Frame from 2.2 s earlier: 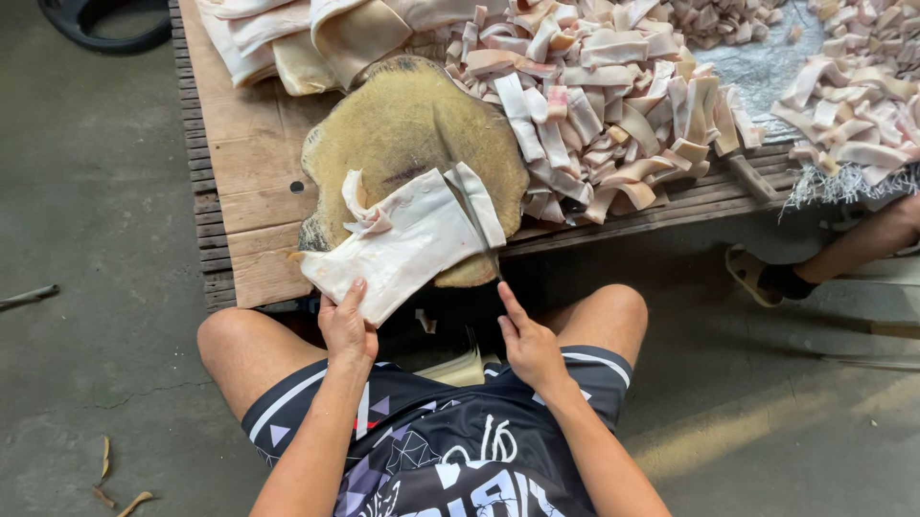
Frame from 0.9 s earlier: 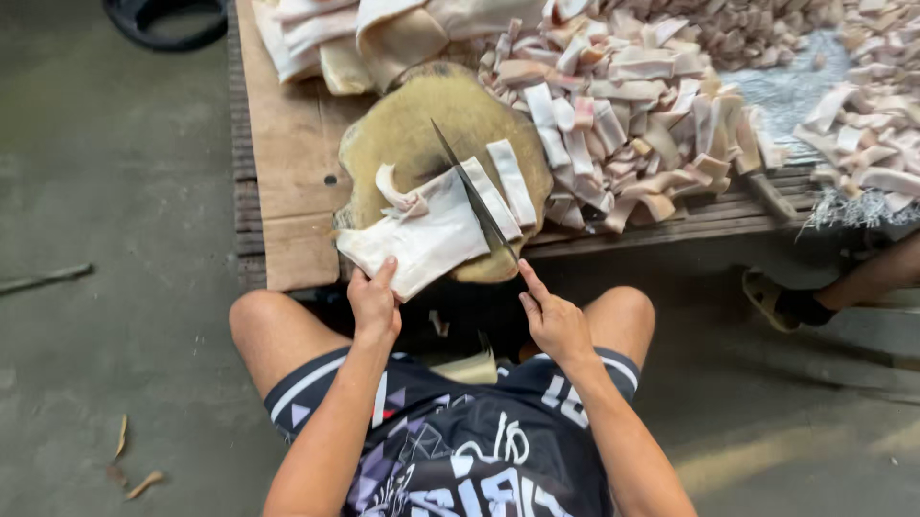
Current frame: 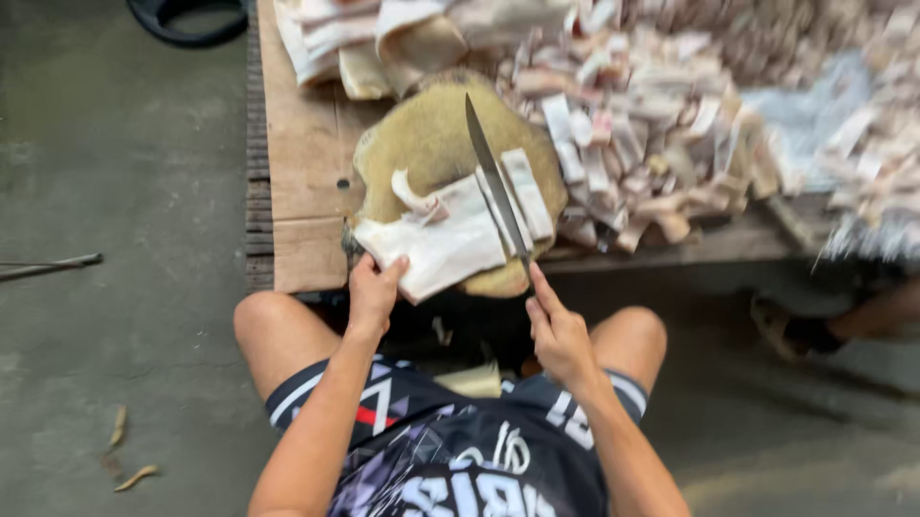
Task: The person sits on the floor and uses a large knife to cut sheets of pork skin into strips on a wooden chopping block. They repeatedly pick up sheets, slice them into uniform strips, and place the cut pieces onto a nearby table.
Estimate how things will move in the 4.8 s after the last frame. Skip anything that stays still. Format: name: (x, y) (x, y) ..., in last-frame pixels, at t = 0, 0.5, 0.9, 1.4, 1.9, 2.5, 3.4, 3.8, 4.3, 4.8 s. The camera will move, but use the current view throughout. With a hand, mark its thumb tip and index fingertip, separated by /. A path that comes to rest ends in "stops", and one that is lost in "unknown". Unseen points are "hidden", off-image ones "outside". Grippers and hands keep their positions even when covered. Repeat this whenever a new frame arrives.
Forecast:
large knife: (499, 194) (486, 238) (545, 187) (524, 199) (457, 218) (560, 172) (533, 182) (475, 210) (565, 172) (505, 215)
white pork skin sheet: (431, 241) (432, 248) (420, 214) (427, 249) (413, 257) (414, 253) (446, 235) (444, 232) (447, 229) (452, 241)
bunch of pork skin strips: (520, 197) (520, 197) (575, 179) (558, 189) (532, 180) (532, 180) (559, 174) stops
left hand: (406, 255)/(402, 248) (414, 259)/(408, 250) (397, 246)/(401, 225) (437, 294)/(460, 283) (407, 306)/(413, 282) (409, 299)/(416, 279) (418, 239)/(412, 230) (423, 251)/(412, 239) (423, 252)/(405, 238) (432, 247)/(424, 235)
right hand: (530, 307)/(536, 266) (510, 324)/(510, 288) (561, 293)/(576, 258) (537, 295)/(553, 260) (501, 340)/(506, 300) (525, 349)/(553, 329) (541, 292)/(553, 254) (494, 313)/(502, 274) (537, 325)/(552, 295) (517, 323)/(528, 285)

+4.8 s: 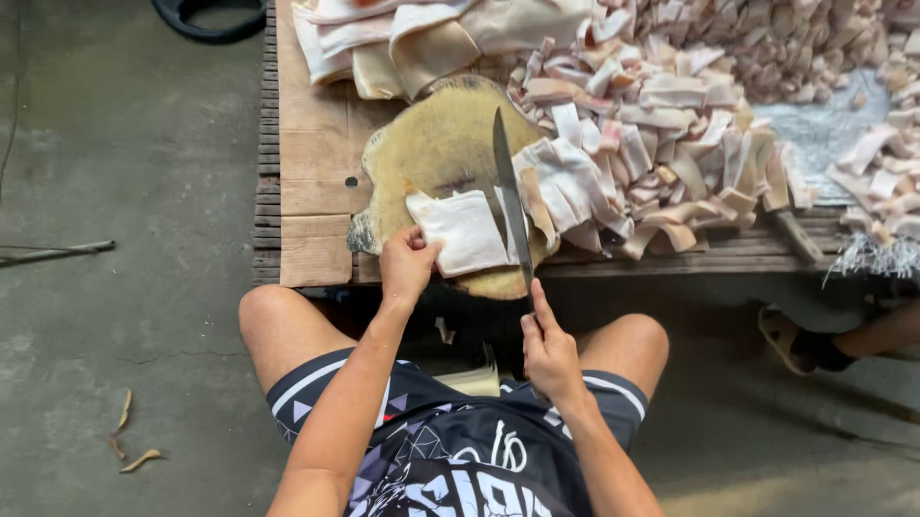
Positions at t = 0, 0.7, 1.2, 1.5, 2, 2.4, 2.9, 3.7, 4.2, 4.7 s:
large knife: (513, 204) (799, 265) (493, 202) (801, 303) (471, 212) (596, 221) (693, 274) (705, 277) (600, 217) (558, 212)
white pork skin sheet: (459, 231) (457, 212) (459, 217) (460, 214) (454, 207) (486, 208) (482, 209) (670, 50) (688, 51) (688, 51)
bunch of pork skin strips: (561, 184) (561, 184) (561, 184) (561, 184) (561, 184) (561, 184) (561, 184) (719, 55) (719, 64) (719, 64)
left hand: (438, 238)/(430, 226) (430, 228)/(422, 215) (437, 231)/(433, 220) (398, 257)/(397, 252) (436, 226)/(428, 219) (476, 214)/(450, 198) (455, 197)/(449, 196) (641, 51)/(642, 50) (412, 263)/(416, 255) (452, 275)/(453, 261)
right hand: (526, 316)/(537, 276) (589, 358)/(626, 319) (525, 302)/(533, 258) (603, 361)/(635, 327) (508, 313)/(512, 275) (585, 324)/(603, 285) (676, 330)/(676, 293) (661, 335)/(677, 301) (578, 325)/(570, 293) (547, 305)/(543, 293)

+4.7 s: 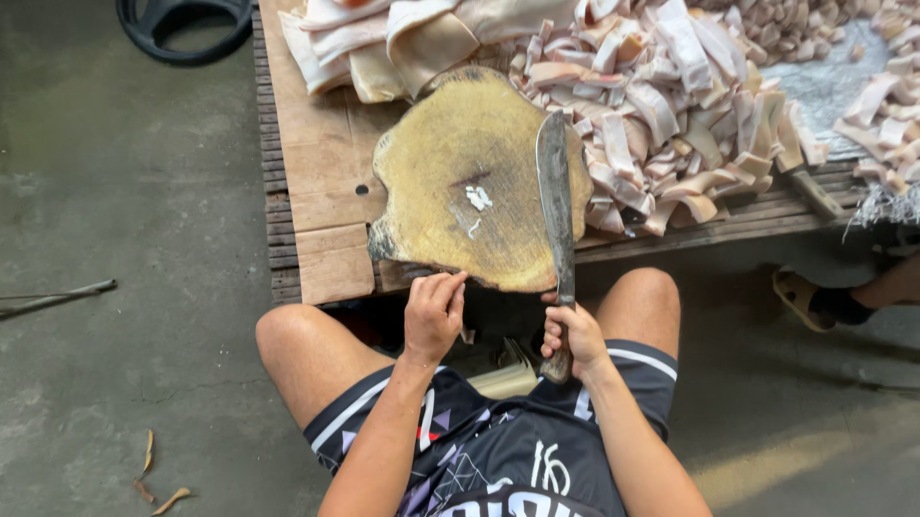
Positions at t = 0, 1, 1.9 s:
large knife: (558, 223) (570, 245) (551, 270)
left hand: (462, 289)/(462, 276) (433, 202)/(438, 195) (354, 29)/(348, 22)
right hand: (554, 313)/(549, 302) (569, 332)/(575, 339) (538, 350)/(543, 364)

